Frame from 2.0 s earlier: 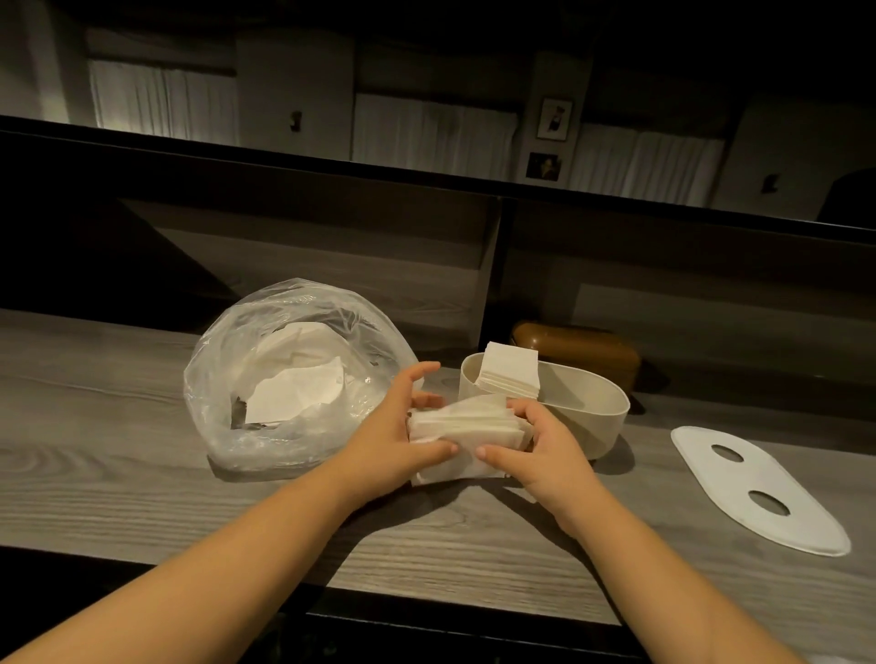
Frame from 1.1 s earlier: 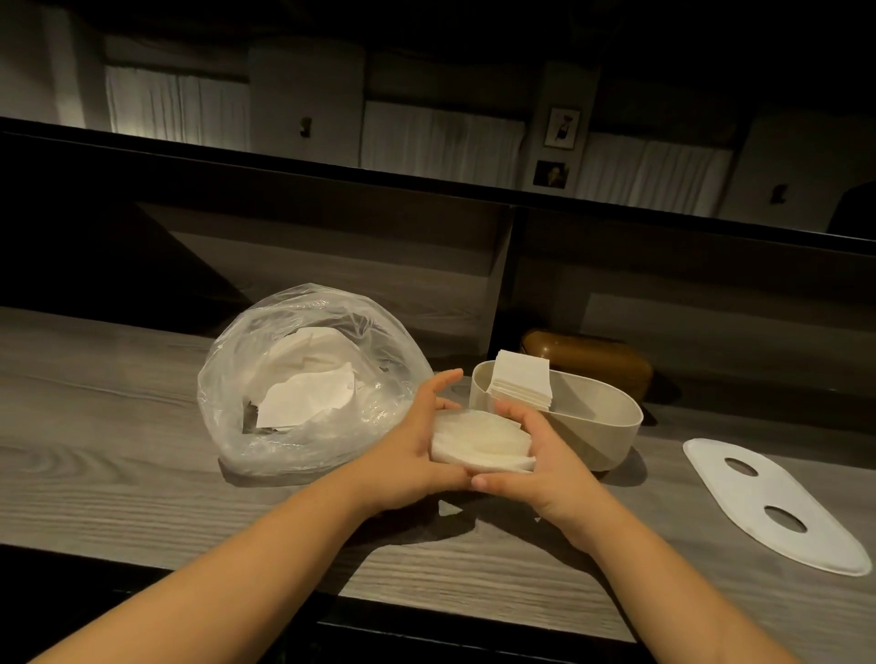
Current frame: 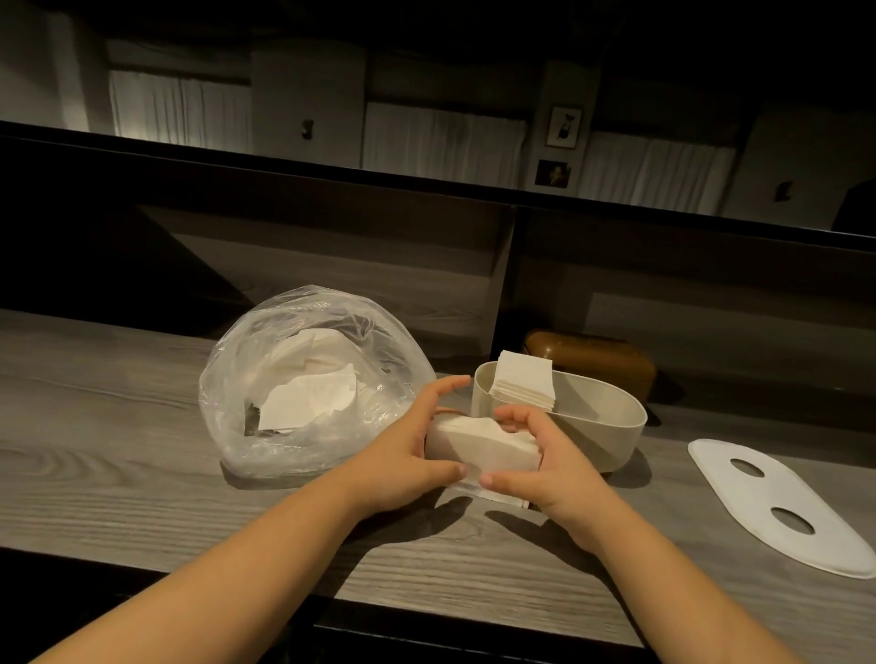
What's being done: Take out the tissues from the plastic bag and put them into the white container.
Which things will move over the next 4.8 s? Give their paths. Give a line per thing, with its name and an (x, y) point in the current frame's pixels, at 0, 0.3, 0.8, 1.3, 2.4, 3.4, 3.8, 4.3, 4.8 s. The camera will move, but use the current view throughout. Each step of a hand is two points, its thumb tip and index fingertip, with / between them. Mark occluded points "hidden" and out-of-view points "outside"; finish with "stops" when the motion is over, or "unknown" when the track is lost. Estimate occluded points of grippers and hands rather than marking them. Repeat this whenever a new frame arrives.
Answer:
stack of folded white tissues: (482, 452) (478, 450) (483, 442) (437, 428) (421, 430) (594, 354) (574, 371) (568, 401) (560, 404)
left hand: (467, 466)/(470, 376) (454, 452)/(453, 380) (457, 452)/(463, 414) (454, 439)/(476, 411) (450, 397)/(464, 406) (488, 396)/(492, 382) (493, 408)/(486, 393) (492, 409)/(486, 392) (465, 357)/(467, 329)
right hand: (475, 480)/(492, 412) (494, 458)/(508, 415) (505, 433)/(521, 399) (434, 378)/(435, 369) (440, 368)/(441, 378) (591, 352)/(607, 339) (574, 366)/(586, 348) (565, 395)/(571, 381) (535, 318)/(535, 325)

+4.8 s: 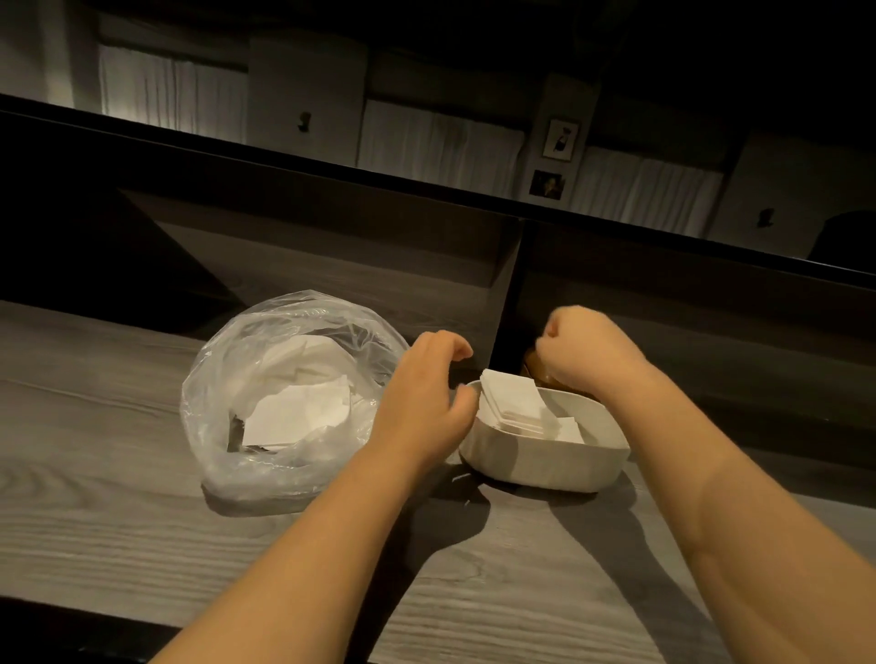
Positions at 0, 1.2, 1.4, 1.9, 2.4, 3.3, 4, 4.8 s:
bunch of loose white tissues: (296, 413) (311, 387) (312, 384) (310, 389) (312, 364) (472, 368) (464, 355) (426, 387)
left hand: (469, 377)/(473, 347) (245, 370)/(267, 311) (232, 369)/(264, 317) (237, 364)/(260, 325) (224, 330)/(227, 310) (436, 395)/(426, 363) (380, 351)/(372, 338) (380, 332)/(405, 348)
right hand: (543, 340)/(542, 347) (291, 367)/(305, 357) (283, 352)/(306, 355) (272, 373)/(285, 357) (281, 341)/(288, 335) (504, 337)/(509, 315) (557, 331)/(552, 298) (444, 371)/(443, 361)

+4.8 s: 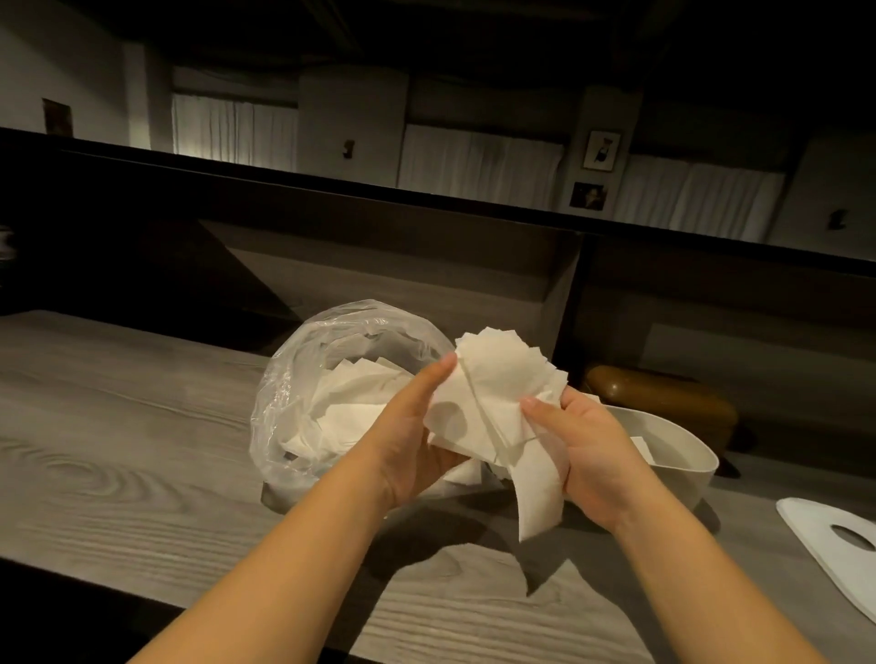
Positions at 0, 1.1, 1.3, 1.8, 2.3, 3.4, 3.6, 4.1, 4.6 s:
bunch of loose white tissues: (498, 404) (474, 398) (503, 422) (521, 466) (472, 417) (533, 408) (504, 439) (502, 435) (485, 450)
left hand: (456, 349)/(475, 364) (453, 382)/(450, 372) (481, 401)/(482, 394) (516, 413)/(520, 421) (468, 405)/(464, 400) (469, 428)/(476, 412) (482, 406)/(496, 407) (508, 447)/(500, 412) (497, 467)/(503, 421)
right hand: (515, 387)/(513, 377) (535, 399)/(536, 421) (561, 368)/(556, 376) (526, 363)/(538, 375) (527, 457)/(491, 408) (620, 338)/(609, 324) (519, 391)/(525, 385) (524, 389)/(540, 386) (489, 432)/(472, 412)

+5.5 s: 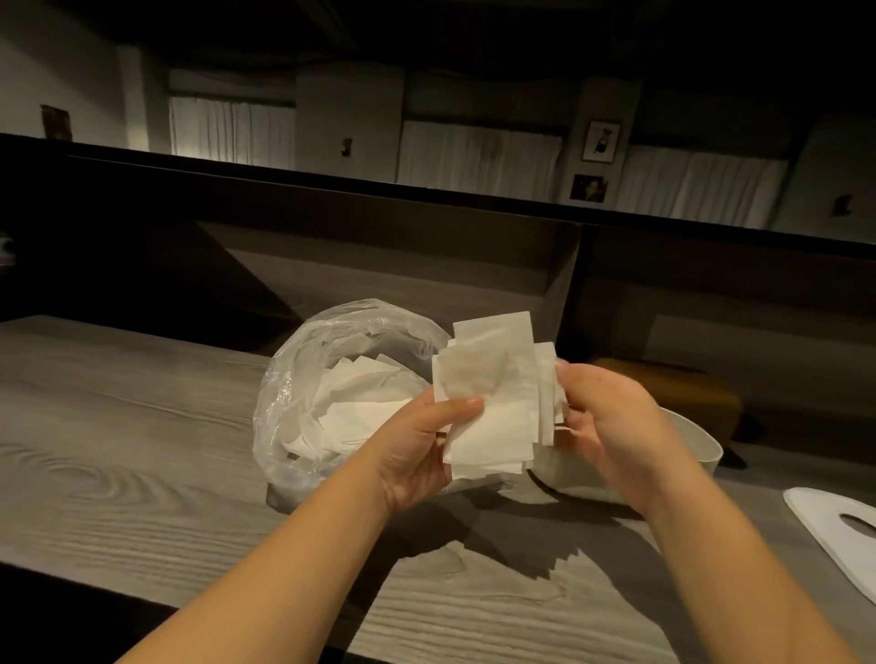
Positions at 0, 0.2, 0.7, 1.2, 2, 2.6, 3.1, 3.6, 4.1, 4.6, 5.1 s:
bunch of loose white tissues: (495, 397) (496, 399) (487, 418) (478, 391) (288, 347) (291, 357) (278, 350) (485, 400) (530, 437) (549, 463) (532, 446)
left hand: (488, 405)/(491, 378) (492, 406)/(492, 380) (490, 419)/(489, 401) (473, 383)/(473, 369) (290, 350)/(280, 339) (293, 357)/(283, 342) (276, 350)/(255, 343) (469, 365)/(462, 351) (523, 401)/(545, 413) (526, 435)/(529, 429) (486, 407)/(502, 416)
right hand: (547, 359)/(531, 367) (544, 349)/(527, 365) (632, 326)/(621, 340) (510, 374)/(523, 330) (386, 410)/(363, 388) (357, 454)/(356, 413) (380, 383)/(376, 396) (520, 357)/(510, 356) (558, 391)/(567, 417) (583, 413)/(578, 404) (570, 406)/(576, 428)

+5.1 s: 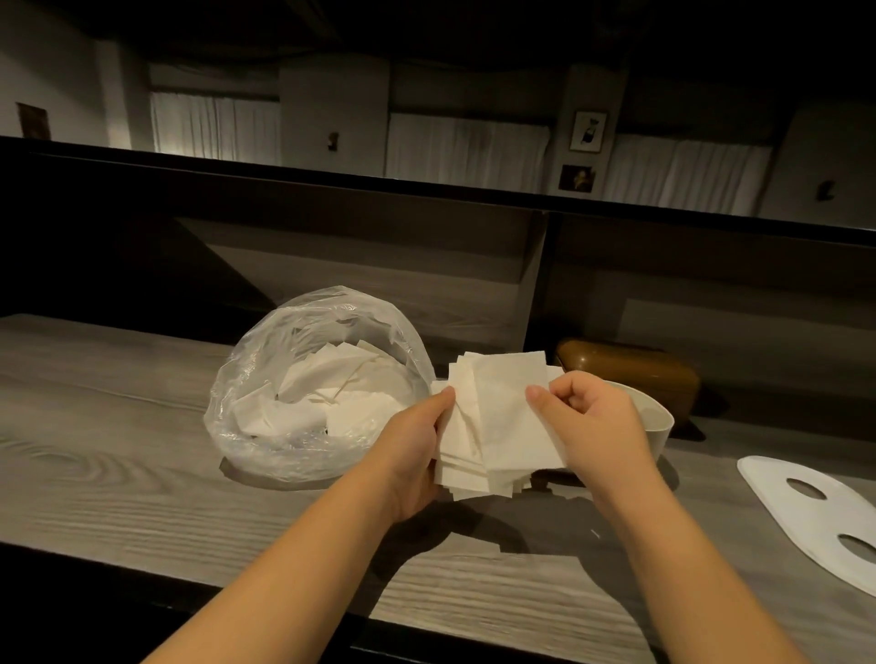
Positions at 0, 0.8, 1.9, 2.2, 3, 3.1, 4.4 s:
bunch of loose white tissues: (495, 420) (497, 454) (515, 461) (515, 469) (523, 465) (521, 461) (516, 468)
left hand: (453, 386)/(469, 394) (481, 472)/(487, 431) (493, 470)/(486, 370) (511, 519)/(505, 382) (502, 496)/(500, 388) (509, 506)/(499, 385) (480, 456)/(475, 380)
right hand: (529, 381)/(535, 401) (503, 422)/(520, 384) (531, 468)/(551, 411) (499, 513)/(528, 404) (514, 496)/(540, 412) (509, 504)/(535, 407) (536, 468)/(546, 435)

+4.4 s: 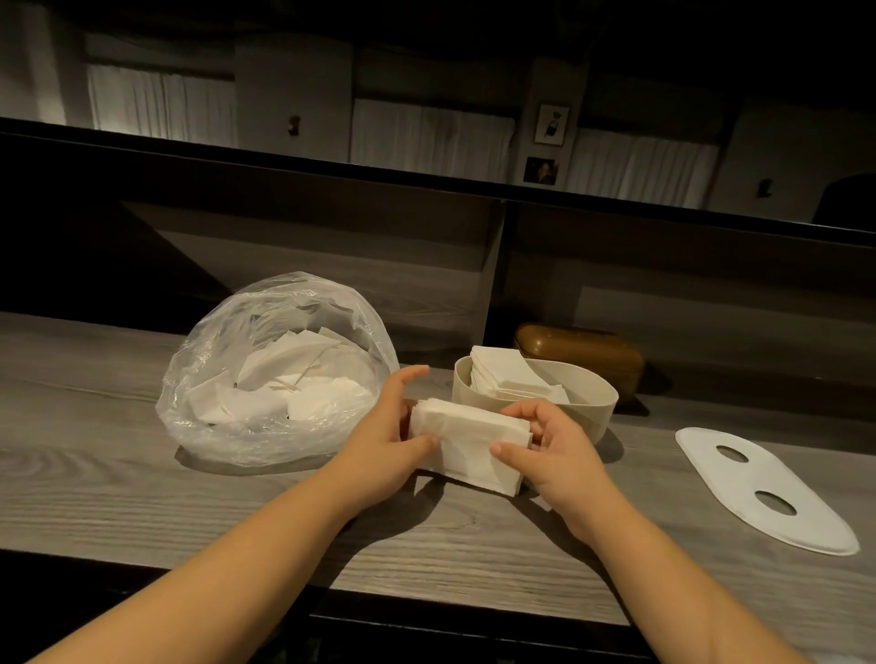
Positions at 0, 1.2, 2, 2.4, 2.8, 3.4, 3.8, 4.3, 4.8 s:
bunch of loose white tissues: (471, 444) (470, 423) (481, 384) (441, 388) (441, 405) (444, 410) (436, 404) (450, 406) (502, 451)
left hand: (437, 434)/(432, 362) (474, 400)/(454, 359) (496, 377)/(505, 351) (442, 373)/(459, 356) (456, 386)/(460, 374) (462, 408)/(462, 388) (452, 381)/(455, 377) (451, 419)/(456, 392) (490, 472)/(483, 372)
right hand: (490, 443)/(499, 412) (466, 420)/(478, 378) (477, 360)/(495, 329) (440, 360)/(448, 333) (446, 381)/(456, 364) (467, 351)/(466, 327) (450, 362)/(443, 329) (466, 375)/(468, 336) (492, 449)/(512, 410)

